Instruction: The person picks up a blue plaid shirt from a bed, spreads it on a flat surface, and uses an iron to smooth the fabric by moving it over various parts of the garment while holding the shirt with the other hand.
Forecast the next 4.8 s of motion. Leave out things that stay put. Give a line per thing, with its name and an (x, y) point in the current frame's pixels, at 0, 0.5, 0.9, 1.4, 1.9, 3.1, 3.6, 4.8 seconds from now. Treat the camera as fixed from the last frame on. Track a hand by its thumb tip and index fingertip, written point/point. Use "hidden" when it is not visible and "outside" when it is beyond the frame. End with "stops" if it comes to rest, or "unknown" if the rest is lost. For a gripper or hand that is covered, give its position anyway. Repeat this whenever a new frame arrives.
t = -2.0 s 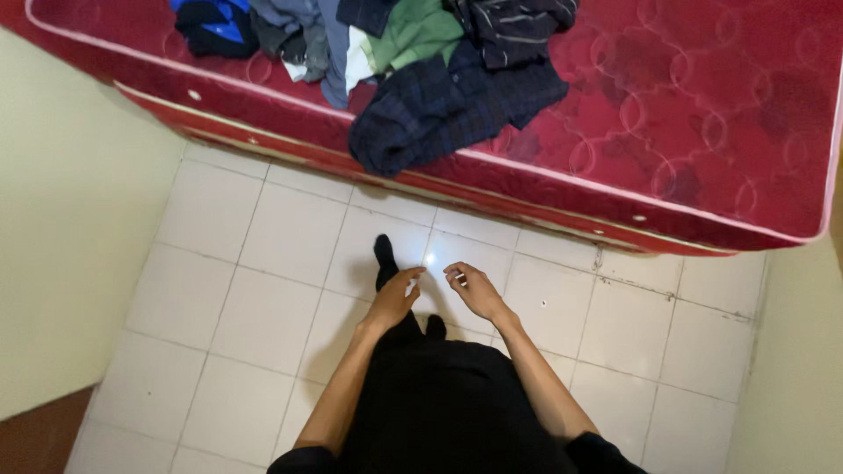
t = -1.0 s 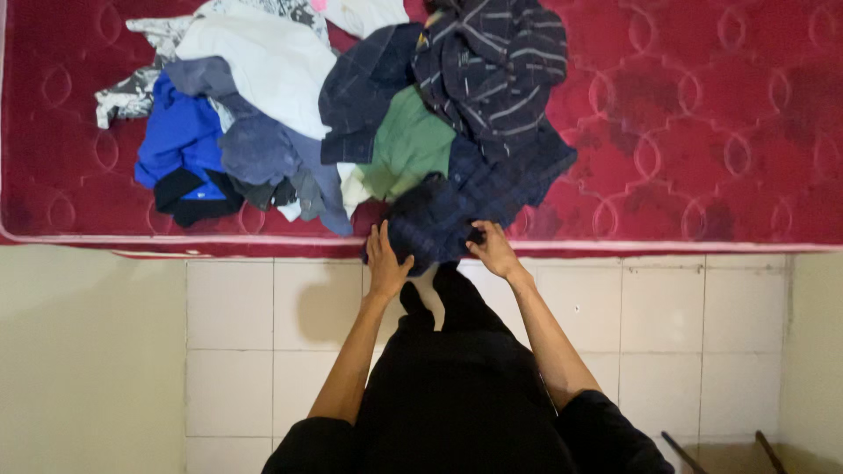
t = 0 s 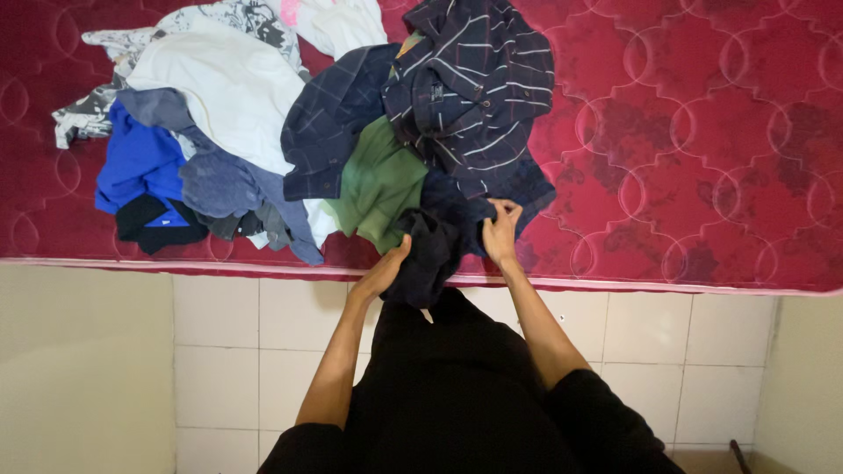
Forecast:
blue plaid shirt: (441, 240) (473, 269) (477, 350) (395, 386) (459, 369) outside outside outside
left hand: (405, 241)/(405, 247) (432, 280)/(409, 213) (425, 327)/(427, 258) (379, 345)/(373, 299) (401, 374)/(438, 353) (529, 342)/(574, 280) (657, 364)/(669, 346) outside
right hand: (489, 218)/(489, 199) (514, 230)/(496, 227) (487, 300)/(478, 290) (463, 328)/(457, 266) (503, 316)/(499, 287) (620, 432)/(638, 420) outside outside

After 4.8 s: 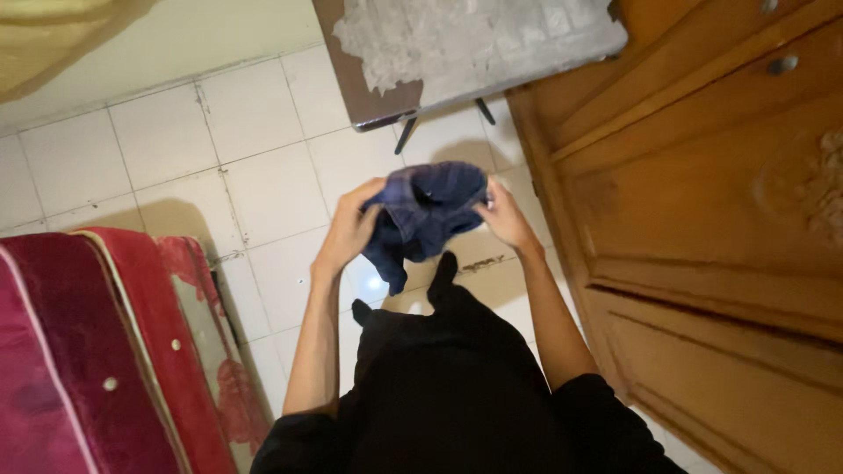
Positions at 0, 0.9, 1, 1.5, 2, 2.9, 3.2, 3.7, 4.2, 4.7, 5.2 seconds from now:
blue plaid shirt: (424, 213) (519, 1) outside outside outside outside outside outside outside outside outside
left hand: (385, 205)/(397, 185) outside outside outside outside outside outside outside outside outside outside
right hand: (473, 205)/(473, 179) outside outside outside outside outside outside outside outside outside outside

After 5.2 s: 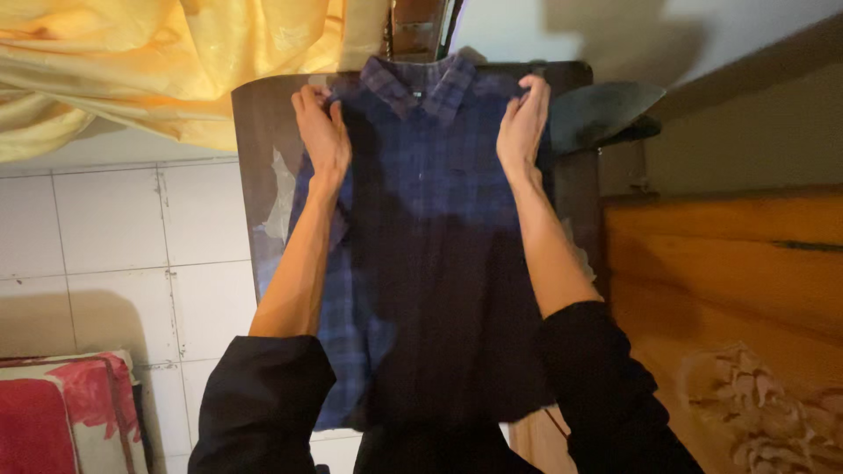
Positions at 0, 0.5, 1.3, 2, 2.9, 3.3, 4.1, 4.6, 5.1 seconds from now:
blue plaid shirt: (421, 244) (425, 229) (421, 247) (416, 268) (410, 261) (409, 264) (395, 240) (408, 216) (402, 197)
left hand: (334, 107)/(324, 93) (360, 229)/(366, 211) (321, 356)/(306, 342) (307, 372)/(287, 360) (268, 338)/(274, 334) (234, 334)/(232, 328) (136, 301)/(148, 293) (216, 226)/(208, 206) (253, 147)/(241, 127)
right hand: (517, 100)/(523, 82) (512, 193)/(509, 176) (534, 346)/(544, 343) (507, 366)/(515, 362) (343, 345)/(365, 331) (350, 349)/(365, 334) (341, 311)/(357, 309) (291, 206)/(310, 200) (267, 194)/(277, 186)

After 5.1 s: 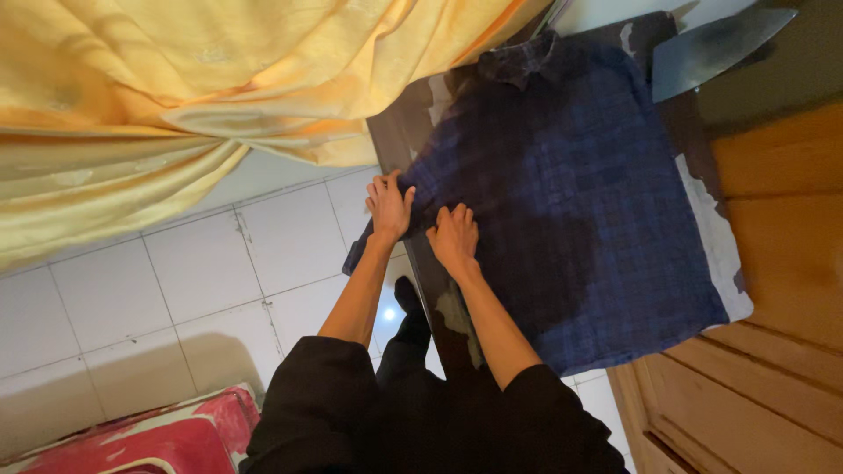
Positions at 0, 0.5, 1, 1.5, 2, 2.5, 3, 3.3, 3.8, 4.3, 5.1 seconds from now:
blue plaid shirt: (560, 211) (565, 206) (559, 206) (558, 210) (548, 213) (548, 213) (527, 234) (530, 248) (533, 251) (536, 255) (516, 248)
left hand: (412, 190)/(397, 174) (397, 153)/(393, 148) (400, 131)/(394, 123) (393, 137)/(383, 116) (430, 208)/(419, 176) (431, 270)/(414, 249) (452, 364)/(425, 358) (443, 383)/(435, 377) (452, 411)/(434, 386) (442, 421)/(445, 386) (545, 401)/(545, 372)
right hand: (432, 231)/(442, 222) (435, 227)/(446, 221) (433, 223)/(441, 220) (426, 222)/(435, 215) (435, 240)/(434, 229) (507, 307)/(513, 297) (546, 352)/(557, 342) (534, 373)/(550, 362) (513, 383)/(526, 369) (524, 386)/(531, 374) (686, 317)/(703, 310)

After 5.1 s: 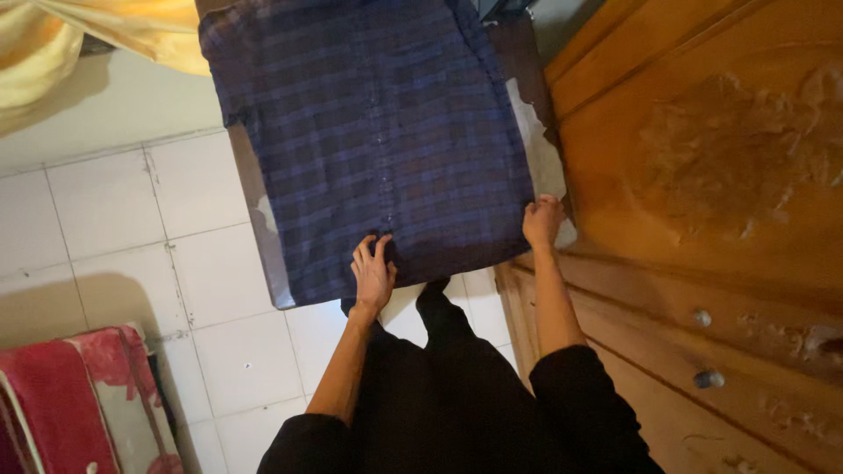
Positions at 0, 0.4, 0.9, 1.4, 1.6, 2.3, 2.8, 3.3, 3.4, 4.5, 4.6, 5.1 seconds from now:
blue plaid shirt: (379, 138) (375, 121) (372, 112) (370, 121) (368, 124) (370, 123) (370, 76) (362, 58) (357, 35) (366, 59) stops
clothes iron: (503, 8) (503, 8) (503, 8) (503, 8) (503, 8) (503, 8) (503, 8) (503, 8) (503, 8) outside outside (476, 34)
left hand: (389, 267)/(387, 236) (406, 244)/(401, 213) (423, 204)/(417, 174) (465, 234)/(473, 207) (466, 240)/(477, 216) (468, 240)/(471, 227) (482, 246)/(488, 233) (438, 24)/outside (448, 16)/outside (454, 62)/(446, 24) (446, 55)/(443, 23) (405, 67)/(410, 41)
right hand: (529, 198)/(542, 190) (530, 172)/(539, 172) (549, 122)/(561, 125) (513, 161)/(539, 151) (500, 176)/(510, 167) (543, 151)/(548, 136) (559, 23)/outside outside outside outside outside (497, 27)/(516, 11)

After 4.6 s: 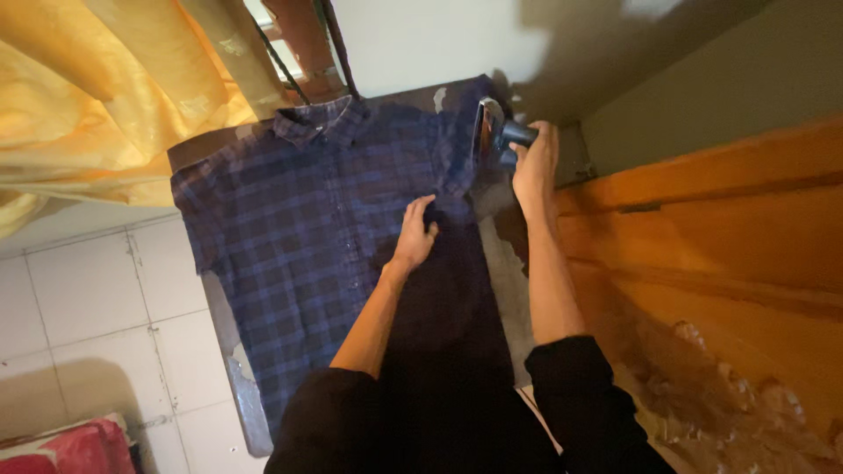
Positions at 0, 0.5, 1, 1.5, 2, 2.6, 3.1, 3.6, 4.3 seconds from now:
blue plaid shirt: (353, 266) (353, 266) (353, 266) (353, 266) (353, 266) (338, 275) (334, 281) (331, 275) (327, 259)
clothes iron: (498, 134) (464, 219) (445, 236) (442, 241) (441, 253) stops
left hand: (433, 223)/(430, 194) (391, 232)/(395, 210) (395, 223)/(400, 208) (398, 205)/(403, 190) (410, 224)/(402, 177) (412, 222)/(399, 174) (330, 170)/(288, 139) (297, 149)/(291, 135) (276, 138)/(255, 117)
right hand: (516, 144)/(532, 125) (486, 230)/(506, 214) (465, 257)/(481, 240) (476, 272)/(478, 246) (465, 170)/(486, 142) (482, 184)/(504, 167) (460, 185)/(479, 145) (418, 129)/(421, 112) (352, 111)/(351, 94)

